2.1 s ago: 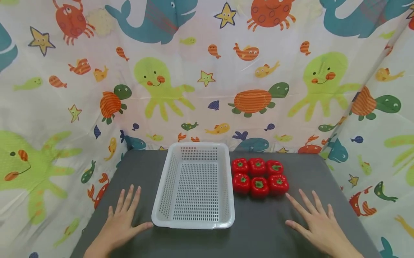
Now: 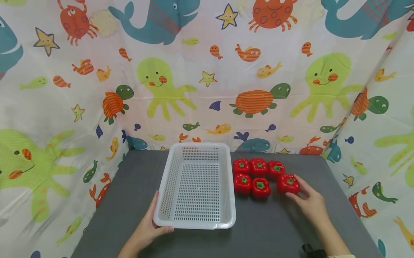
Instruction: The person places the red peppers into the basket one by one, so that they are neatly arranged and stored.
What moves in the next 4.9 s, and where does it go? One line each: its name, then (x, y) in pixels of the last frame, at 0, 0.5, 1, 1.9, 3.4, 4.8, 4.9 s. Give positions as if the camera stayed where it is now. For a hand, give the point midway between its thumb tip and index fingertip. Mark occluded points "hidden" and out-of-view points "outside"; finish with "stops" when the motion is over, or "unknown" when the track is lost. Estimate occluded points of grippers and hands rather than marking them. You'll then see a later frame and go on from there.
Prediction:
red bell pepper: (288, 184) (286, 179) (273, 174) (245, 167) (208, 153) (190, 157) (189, 158)
right hand: (290, 182) (288, 176) (276, 171) (248, 165) (213, 150) (195, 154) (194, 155)

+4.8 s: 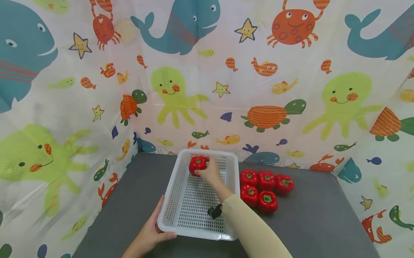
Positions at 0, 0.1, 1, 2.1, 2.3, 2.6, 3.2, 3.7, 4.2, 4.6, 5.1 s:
red bell pepper: (198, 166) (197, 167) (191, 166) stops
red bell pepper: (267, 202) (267, 202) (267, 202) (267, 202) (267, 202) (267, 202) (267, 202) (267, 202) (267, 206) (274, 208) (276, 198)
right hand: (202, 163) (202, 163) (195, 163) (218, 167) (227, 173) (236, 179) (265, 192) (267, 201) (270, 204) (278, 205) (281, 194)

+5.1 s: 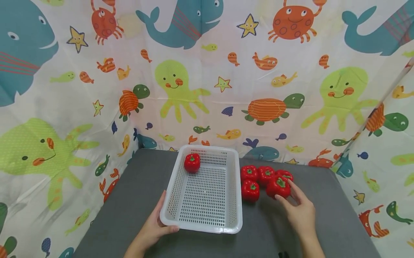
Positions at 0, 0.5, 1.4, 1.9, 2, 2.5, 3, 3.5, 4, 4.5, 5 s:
red bell pepper: (278, 187) (266, 172) (230, 154) (217, 152) (215, 152) (210, 159) (208, 164) stops
right hand: (282, 184) (269, 171) (235, 151) (221, 149) (219, 150) (214, 156) (213, 162) (215, 162) (221, 156) (252, 163) (254, 184)

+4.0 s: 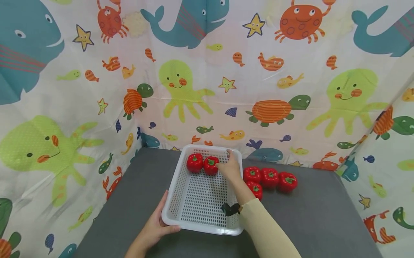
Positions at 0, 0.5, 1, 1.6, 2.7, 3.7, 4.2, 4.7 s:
red bell pepper: (255, 191) (255, 191) (255, 191) (252, 194) (252, 172) (209, 163) (197, 171) (191, 176)
right hand: (224, 157) (256, 165) (257, 186) (256, 191) (255, 169) (212, 160) (199, 169) (195, 175)

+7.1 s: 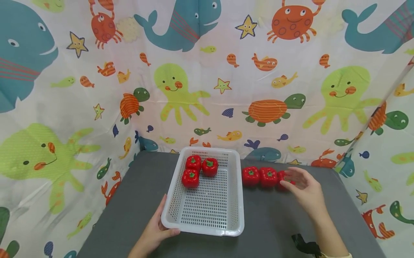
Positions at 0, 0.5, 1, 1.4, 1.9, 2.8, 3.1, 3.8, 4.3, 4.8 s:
red bell pepper: (285, 180) (285, 180) (285, 180) (287, 181) (294, 180) (261, 165) (241, 165) (213, 175) (206, 180) (206, 181)
right hand: (286, 172) (297, 172) (289, 177) (291, 179) (299, 177) (266, 162) (246, 161) (217, 170) (211, 177) (211, 180)

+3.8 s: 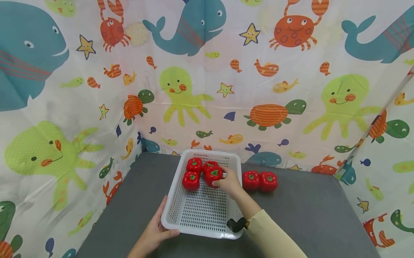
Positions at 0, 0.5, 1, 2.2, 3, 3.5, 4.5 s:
red bell pepper: (214, 177) (207, 182) stops
red bell pepper: (268, 182) (268, 182) (268, 182) (268, 182) (268, 182) (276, 182) (258, 169)
right hand: (218, 173) (212, 179) (211, 182) (272, 162) (271, 177) (280, 178) (262, 166)

